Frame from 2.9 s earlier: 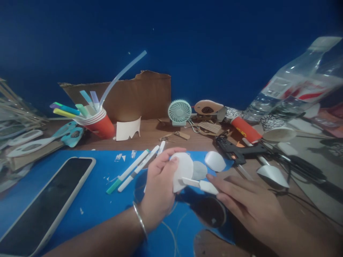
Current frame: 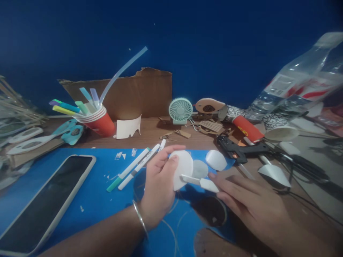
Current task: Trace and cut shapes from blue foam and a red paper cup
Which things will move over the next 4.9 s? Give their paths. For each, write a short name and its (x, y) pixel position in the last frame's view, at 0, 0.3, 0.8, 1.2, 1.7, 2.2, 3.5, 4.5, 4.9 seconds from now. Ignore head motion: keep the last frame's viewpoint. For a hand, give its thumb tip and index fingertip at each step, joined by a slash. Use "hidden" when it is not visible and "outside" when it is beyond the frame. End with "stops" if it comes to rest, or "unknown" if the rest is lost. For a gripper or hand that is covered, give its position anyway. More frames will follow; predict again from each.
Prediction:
white utility knife: (209, 185) (209, 185) (209, 185) (210, 184) (210, 183) (210, 182) (211, 179) (211, 176) (211, 175)
right hand: (221, 192)/(208, 175) (222, 192)/(209, 175) (221, 192)/(209, 175) (224, 190)/(210, 175) (222, 189)/(209, 174) (222, 188)/(209, 174) (223, 185)/(211, 171) (223, 183)/(212, 168) (223, 184)/(213, 169)

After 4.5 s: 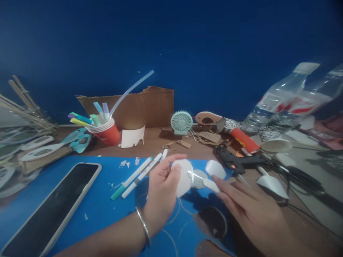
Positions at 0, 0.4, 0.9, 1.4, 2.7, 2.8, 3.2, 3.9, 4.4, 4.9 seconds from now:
white teardrop foam piece: (183, 176) (185, 178) (185, 178) (185, 179) (208, 189) (207, 189) (210, 188) (205, 182) (193, 176) (194, 176)
white utility knife: (211, 185) (211, 185) (212, 183) (212, 183) (239, 189) (239, 186) (235, 178) (236, 183) (222, 193) (220, 193)
left hand: (180, 164)/(183, 158) (181, 166)/(185, 160) (180, 166)/(184, 160) (182, 167)/(186, 161) (207, 190)/(207, 185) (206, 191)/(208, 191) (199, 192)/(209, 200) (216, 205)/(199, 160) (209, 201)/(184, 156) (208, 203)/(186, 156)
right hand: (222, 192)/(212, 178) (223, 193)/(212, 178) (223, 193)/(213, 177) (224, 192)/(213, 176) (217, 197)/(219, 198) (217, 193)/(216, 191) (219, 186)/(218, 186) (235, 176)/(219, 178) (232, 203)/(223, 190) (229, 204)/(222, 188)

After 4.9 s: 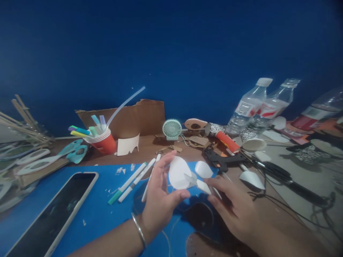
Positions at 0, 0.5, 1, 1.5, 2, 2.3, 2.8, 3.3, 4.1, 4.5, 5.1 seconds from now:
white teardrop foam piece: (180, 173) (184, 178) (183, 179) (183, 178) (183, 178) (182, 178) (184, 181) (191, 182) (196, 185) (194, 185) (196, 189)
white utility knife: (204, 187) (203, 189) (203, 189) (204, 188) (205, 187) (205, 186) (207, 183) (214, 177) (214, 177) (215, 178) (219, 177)
left hand: (190, 193)/(173, 158) (194, 197)/(180, 160) (192, 194)/(180, 161) (192, 193)/(180, 161) (192, 193)/(180, 161) (191, 192)/(179, 161) (194, 196)/(182, 163) (193, 195)/(190, 162) (199, 203)/(195, 164) (194, 183)/(188, 173) (197, 186)/(193, 176)
right hand: (211, 196)/(205, 183) (211, 198)/(203, 184) (213, 197)/(205, 185) (214, 195)/(205, 183) (214, 195)/(206, 183) (214, 193)/(206, 182) (216, 190)/(209, 179) (202, 186)/(203, 181) (203, 181)/(204, 186) (201, 184)/(204, 191) (203, 183)/(206, 190)

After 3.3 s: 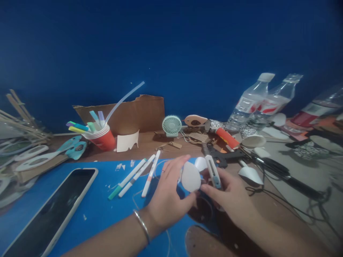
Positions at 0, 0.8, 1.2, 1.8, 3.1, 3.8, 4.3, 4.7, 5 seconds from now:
white teardrop foam piece: (191, 178) (196, 181) (194, 180) (196, 184) (193, 185) (178, 179) (173, 187) stops
white utility knife: (213, 173) (214, 172) (214, 174) (218, 172) (215, 174) (207, 183) (192, 195) stops
left hand: (193, 190)/(189, 158) (199, 197)/(195, 159) (194, 178)/(187, 169) (197, 181)/(192, 171) (193, 180)/(194, 174) (177, 163)/(181, 165) (176, 161)/(176, 174) stops
right hand: (202, 181)/(203, 177) (202, 176)/(203, 182) (201, 179)/(203, 186) (203, 179)/(205, 185) (203, 180)/(205, 183) (211, 188)/(201, 184) (198, 202)/(203, 203) stops

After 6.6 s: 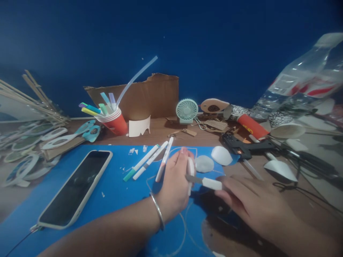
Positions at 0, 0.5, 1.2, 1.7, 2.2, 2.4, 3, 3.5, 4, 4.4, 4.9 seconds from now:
right hand: (219, 192)/(223, 192) (220, 193)/(219, 188) (220, 194)/(217, 187) (219, 194)/(220, 191) (220, 195)/(221, 193) (220, 194)/(223, 194) (220, 195)/(223, 194) (220, 194)/(222, 193) (221, 193)/(222, 191) (220, 193)/(219, 188) (222, 193)/(220, 188)

